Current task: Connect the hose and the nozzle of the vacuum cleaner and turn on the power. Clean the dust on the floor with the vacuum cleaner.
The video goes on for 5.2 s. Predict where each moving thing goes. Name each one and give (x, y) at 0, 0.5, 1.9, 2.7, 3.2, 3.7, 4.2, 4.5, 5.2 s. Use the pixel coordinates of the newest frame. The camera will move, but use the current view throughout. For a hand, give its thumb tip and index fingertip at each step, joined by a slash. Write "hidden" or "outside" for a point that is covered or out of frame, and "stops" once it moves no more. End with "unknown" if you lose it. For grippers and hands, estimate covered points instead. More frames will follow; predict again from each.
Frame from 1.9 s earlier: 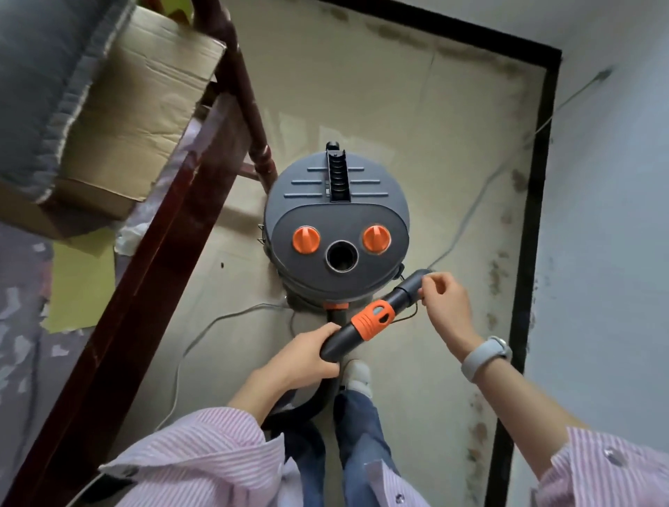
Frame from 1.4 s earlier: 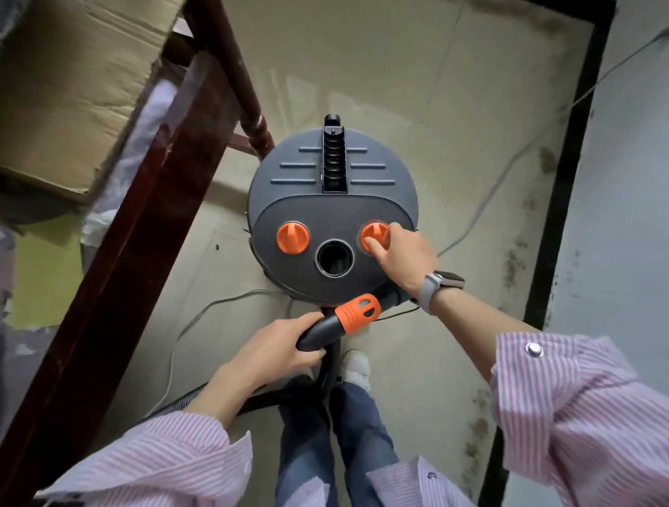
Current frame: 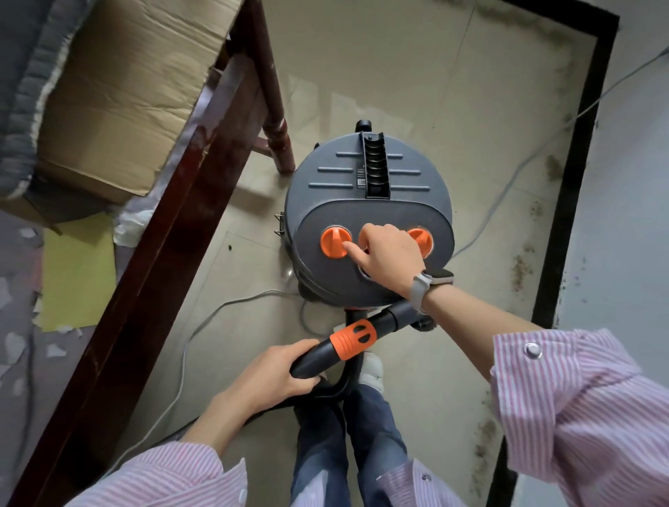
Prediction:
black vacuum hose wand with orange collar and round nozzle: (353, 339) (339, 340) (505, 357) outside outside outside outside outside outside
left hand: (316, 379)/(323, 357) (303, 379)/(307, 355) (474, 407)/(472, 386) outside outside outside outside outside outside
right hand: (343, 239)/(363, 245) (333, 231)/(348, 253) (516, 311)/(520, 322) outside outside outside outside outside outside

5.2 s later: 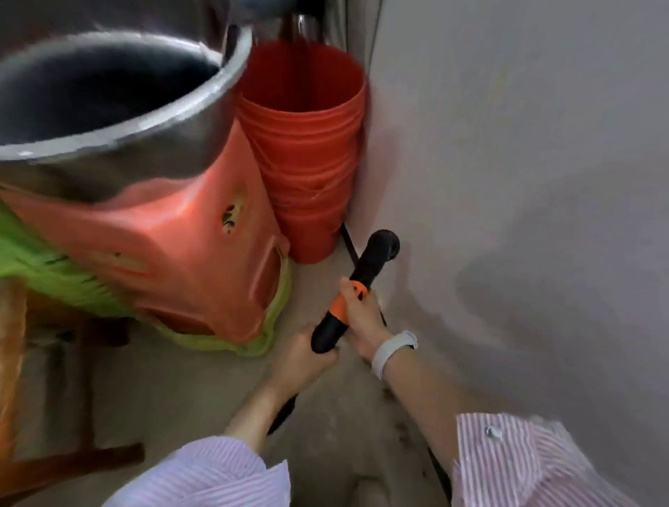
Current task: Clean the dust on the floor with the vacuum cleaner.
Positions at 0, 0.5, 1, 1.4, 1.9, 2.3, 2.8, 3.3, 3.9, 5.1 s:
black vacuum hose wand with orange collar and round nozzle: (348, 301) (324, 320) (334, 307) (331, 314) (332, 308) (335, 319) (341, 339) (316, 316) (324, 318) (313, 318)
left hand: (338, 351)/(329, 346) (316, 357)/(307, 354) (326, 337)/(317, 334) (323, 341)/(315, 340) (326, 332)/(320, 336) (326, 342)/(321, 346) (329, 363)/(323, 366) (309, 342)/(303, 347) (315, 343)/(309, 348) (305, 343)/(294, 344)
right hand: (337, 275)/(340, 291) (317, 309)/(322, 313) (325, 300)/(329, 303) (323, 305)/(328, 308) (325, 299)/(330, 303) (331, 308)/(333, 314) (340, 328)/(343, 333) (311, 305)/(314, 309) (320, 307)/(323, 311) (311, 309)/(310, 313)

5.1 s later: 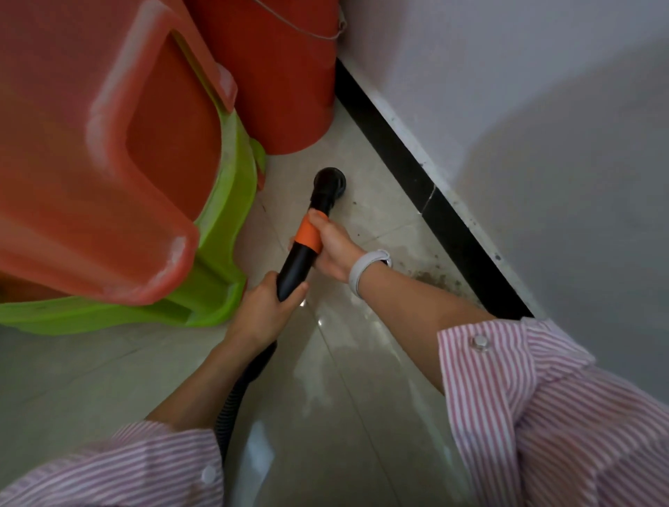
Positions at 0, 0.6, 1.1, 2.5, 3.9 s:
black vacuum hose wand with orange collar and round nozzle: (311, 232) (336, 262) (315, 268) (310, 274) (394, 294)
left hand: (305, 282)/(284, 289) (328, 314)/(311, 320) (316, 325)/(294, 333) (309, 331)/(293, 342) (383, 345)/(372, 346)
right hand: (305, 215)/(305, 224) (328, 243)/(327, 252) (308, 251)/(311, 263) (302, 258)/(306, 270) (387, 265)/(381, 281)

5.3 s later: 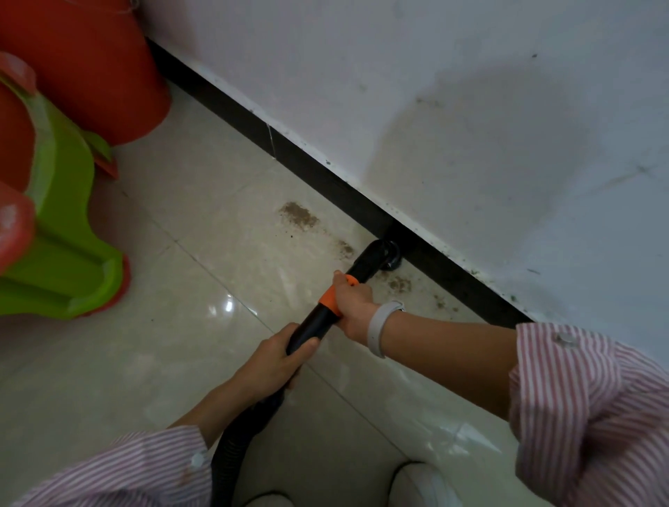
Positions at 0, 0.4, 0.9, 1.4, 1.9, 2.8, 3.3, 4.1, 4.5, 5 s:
black vacuum hose wand with orange collar and round nozzle: (338, 295) (281, 265) (238, 235) (244, 251) (271, 269) (253, 233) (294, 273) (255, 224) (273, 231) (313, 267)
left hand: (318, 338)/(312, 341) (268, 314)/(265, 319) (229, 278)/(228, 295) (231, 290)/(233, 306) (251, 308)/(253, 322) (238, 269)/(237, 288) (275, 312)/(268, 329) (244, 259)/(247, 280) (265, 266)/(267, 285) (295, 305)/(291, 324)
right hand: (335, 273)/(342, 287) (269, 251)/(275, 255) (220, 233)/(229, 237) (225, 247)/(236, 252) (255, 264)/(262, 272) (239, 228)/(245, 236) (284, 267)/(289, 275) (240, 219)/(254, 226) (259, 227)/(267, 233) (295, 262)/(302, 268)

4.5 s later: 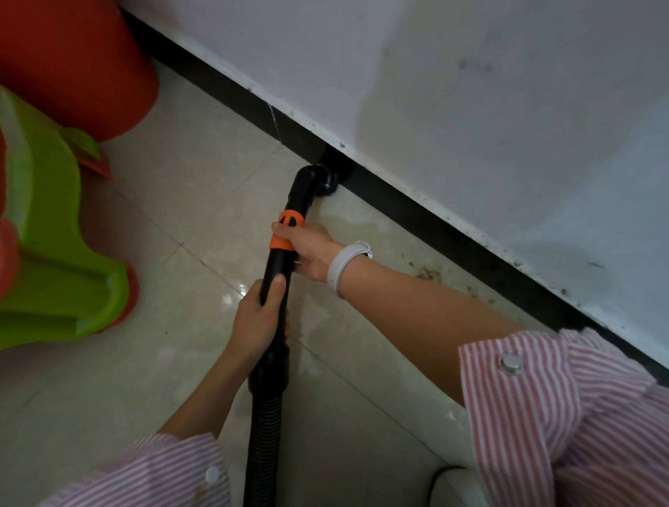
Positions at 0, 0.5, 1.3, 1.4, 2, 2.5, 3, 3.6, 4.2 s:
black vacuum hose wand with orange collar and round nozzle: (286, 231) (334, 270) (447, 350) (467, 361) (351, 312) (221, 296) (263, 296) (348, 333) (437, 363)
left hand: (281, 273)/(284, 293) (318, 317)/(315, 336) (429, 394)/(413, 414) (448, 407)/(429, 423) (335, 372)/(331, 389) (213, 349)/(227, 368) (251, 347)/(261, 362) (334, 385)/(330, 403) (411, 405)/(397, 424)
right hand: (270, 228)/(279, 231) (314, 266)/(321, 271) (423, 338)/(421, 336) (445, 349)/(442, 349) (339, 307)/(336, 301) (202, 298)/(214, 294) (245, 295)/(257, 290) (332, 324)/(338, 324) (413, 342)/(413, 359)

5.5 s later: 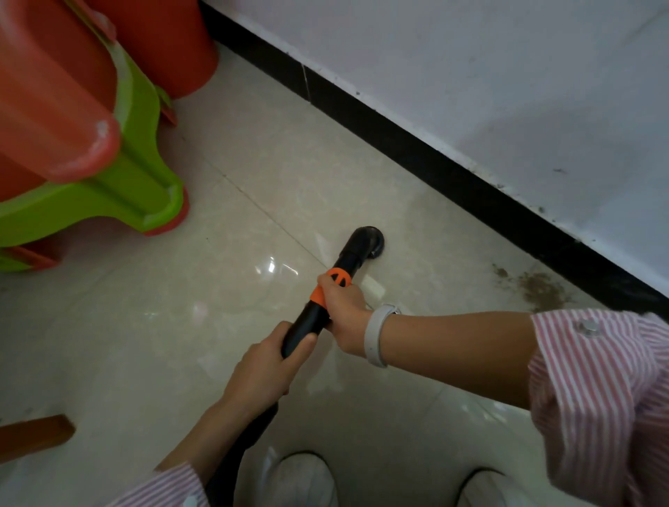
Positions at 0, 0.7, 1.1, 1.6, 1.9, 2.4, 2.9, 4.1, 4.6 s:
black vacuum hose wand with orange collar and round nozzle: (330, 287) (328, 261) (435, 293) (357, 232) (408, 249) (519, 320) (603, 367) (459, 291) (518, 327)
left hand: (315, 334)/(304, 342) (322, 306)/(311, 313) (415, 336)/(397, 337) (349, 272)/(340, 280) (396, 291)/(384, 296) (498, 364)/(474, 358) (580, 410)/(544, 395) (422, 363)/(427, 343) (476, 396)/(483, 377)
right hand: (315, 278)/(320, 288) (313, 251)/(318, 260) (421, 280)/(422, 290) (338, 229)/(345, 234) (387, 244)/(399, 253) (493, 311)/(493, 316) (568, 351)/(563, 355) (440, 275)/(435, 285) (492, 306)/(486, 314)

